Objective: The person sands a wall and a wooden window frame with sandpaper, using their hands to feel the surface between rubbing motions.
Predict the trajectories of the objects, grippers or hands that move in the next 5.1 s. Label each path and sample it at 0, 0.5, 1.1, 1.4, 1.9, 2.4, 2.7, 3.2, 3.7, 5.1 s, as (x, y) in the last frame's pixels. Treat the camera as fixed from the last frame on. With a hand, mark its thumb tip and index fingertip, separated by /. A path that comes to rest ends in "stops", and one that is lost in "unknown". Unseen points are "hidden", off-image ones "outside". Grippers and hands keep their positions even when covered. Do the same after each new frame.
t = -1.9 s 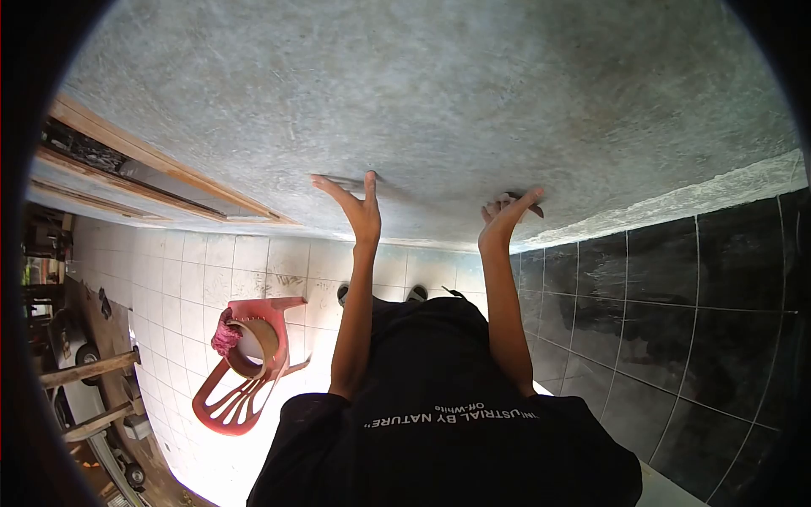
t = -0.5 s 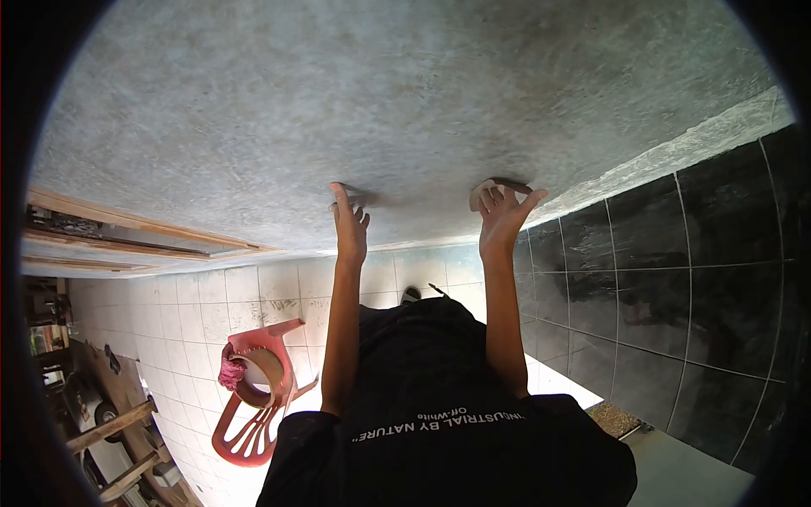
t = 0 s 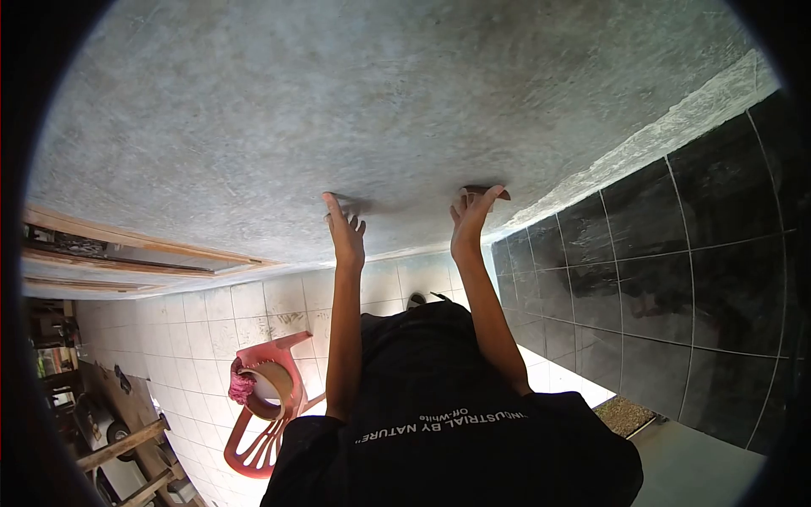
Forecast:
sheet of sandpaper: (483, 195) (437, 208) (437, 197) (444, 192) (468, 179) (478, 168) (453, 156) (442, 134) (416, 151) (402, 127)
right hand: (502, 191)/(464, 191) (440, 189)/(426, 203) (431, 182)/(412, 178) (432, 182)/(438, 173) (385, 206)/(444, 175) (381, 200)/(441, 162) (384, 203)/(423, 159) (383, 198)/(411, 145) (371, 214)/(395, 161) (354, 197)/(380, 143)

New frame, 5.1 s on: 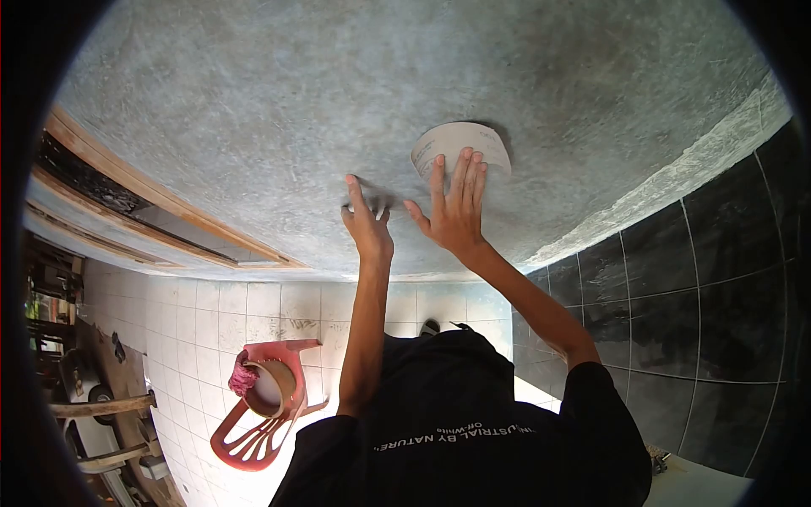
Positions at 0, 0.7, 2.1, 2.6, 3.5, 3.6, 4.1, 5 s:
sheet of sandpaper: (460, 147) (405, 168) (321, 215) (329, 224) (312, 232) (314, 238) (328, 237) (326, 222)
left hand: (349, 181)/(356, 194) (471, 214)/(414, 172) (349, 200)/(322, 207) (345, 209)/(365, 222) (308, 220)/(331, 219) (302, 225)/(329, 225) (302, 233)/(332, 229) (294, 216)/(331, 219)
right hand: (407, 202)/(441, 157) (388, 227)/(399, 181) (491, 190)/(523, 208) (492, 187)/(522, 208) (479, 201)/(497, 203) (478, 200)/(496, 204) (480, 204)/(467, 216) (473, 219)/(447, 227)

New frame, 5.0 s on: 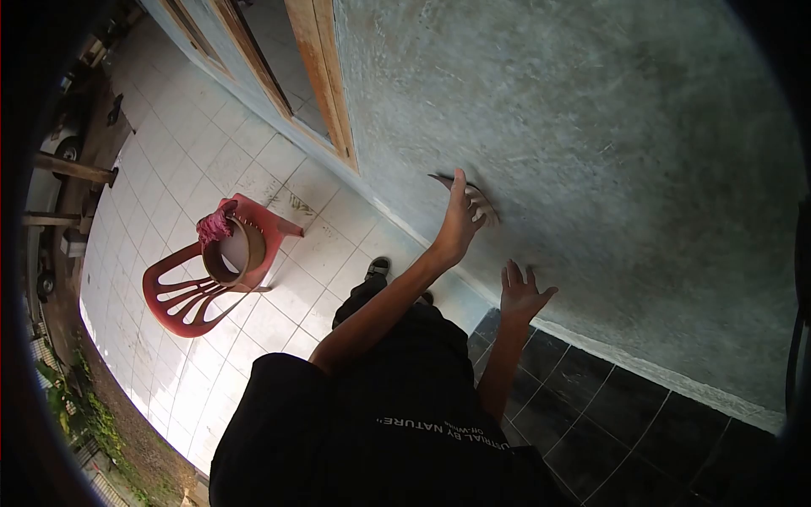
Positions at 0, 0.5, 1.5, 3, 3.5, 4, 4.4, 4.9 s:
sheet of sandpaper: (466, 195) (455, 184) (485, 220) (499, 228) (464, 206) (490, 225) (495, 220) (511, 229)
left hand: (455, 171)/(459, 186) (470, 181)/(454, 178) (528, 232)/(502, 207) (535, 247)/(499, 223) (480, 203)/(476, 200) (492, 223)/(498, 238) (500, 227)/(511, 241) (522, 246)/(523, 244)
right hand: (561, 289)/(528, 267) (569, 289)/(530, 270) (610, 323)/(576, 302) (610, 320)/(573, 305) (611, 320)/(573, 305) (608, 320)/(571, 304) stops

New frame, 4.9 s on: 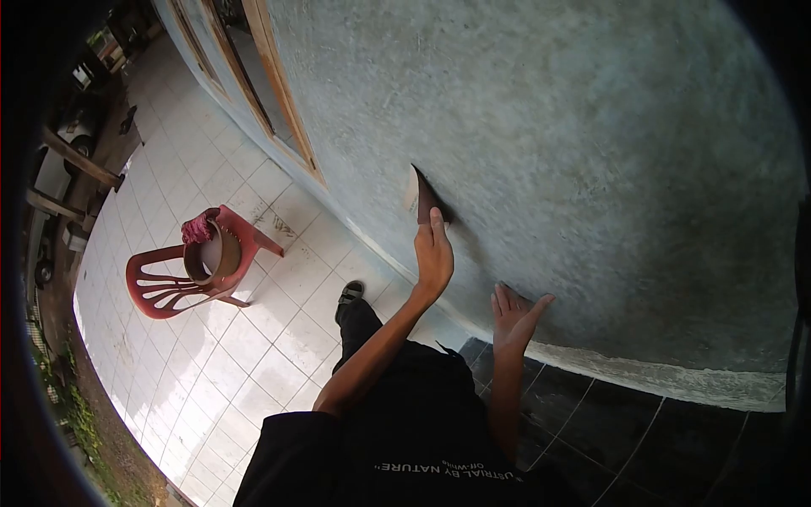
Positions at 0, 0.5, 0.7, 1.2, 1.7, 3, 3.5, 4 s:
sheet of sandpaper: (423, 196) (409, 189) (428, 205) (429, 207) (412, 195) (407, 205) (413, 212) (417, 213)
left hand: (432, 210)/(443, 217) (421, 200)/(430, 224) (440, 219)/(445, 244) (444, 221)/(448, 240) (427, 207)/(434, 231) (417, 211)/(432, 236) (421, 217)/(437, 235) (430, 217)/(444, 235)

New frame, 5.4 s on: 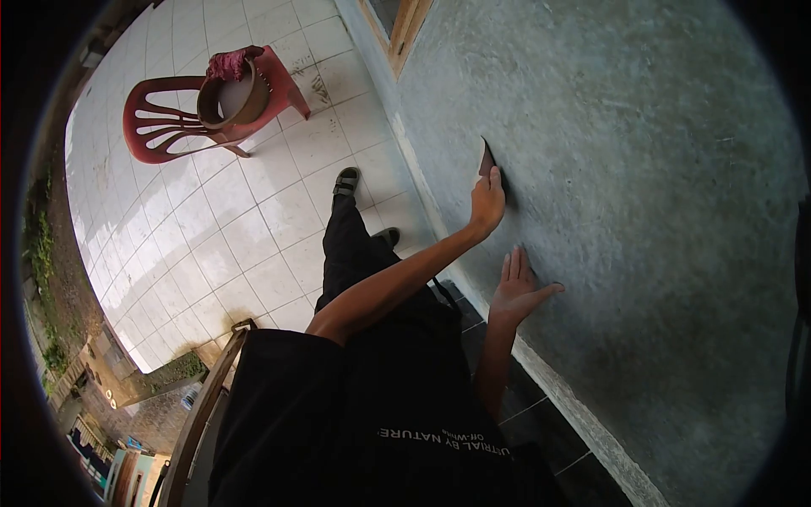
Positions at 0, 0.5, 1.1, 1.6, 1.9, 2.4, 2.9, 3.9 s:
sheet of sandpaper: (488, 164) (505, 151) (506, 138) (523, 143) (516, 115) (491, 70) (499, 46) (500, 70)
left hand: (493, 168)/(499, 191) (521, 163)/(519, 199) (519, 147)/(518, 187) (532, 151)/(522, 185) (523, 122)/(517, 169) (503, 82)/(503, 121) (506, 56)/(506, 98) (509, 92)/(498, 114)
right hand: (564, 289)/(526, 260) (565, 266)/(517, 230) (564, 267)/(523, 237) (563, 252)/(523, 224) (562, 252)/(523, 223) (561, 245)/(523, 218) (561, 231)/(523, 206) (560, 219)/(527, 202)

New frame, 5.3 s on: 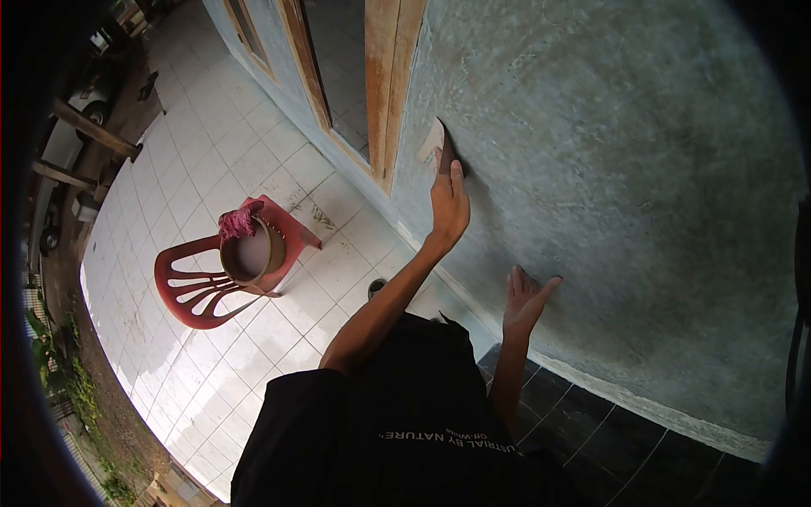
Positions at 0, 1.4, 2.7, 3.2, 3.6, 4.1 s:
sheet of sandpaper: (440, 147) (422, 152) (414, 155) (446, 181) (459, 197) (487, 196)
left hand: (455, 165)/(446, 154) (430, 159)/(442, 183) (423, 160)/(437, 185) (457, 190)/(465, 215) (468, 201)/(475, 222) (500, 214)/(501, 235)
right hand: (560, 282)/(531, 274) (549, 267)/(527, 262) (531, 245)/(510, 254) (522, 242)/(510, 246) (519, 247)/(506, 249) (516, 265)/(506, 262)

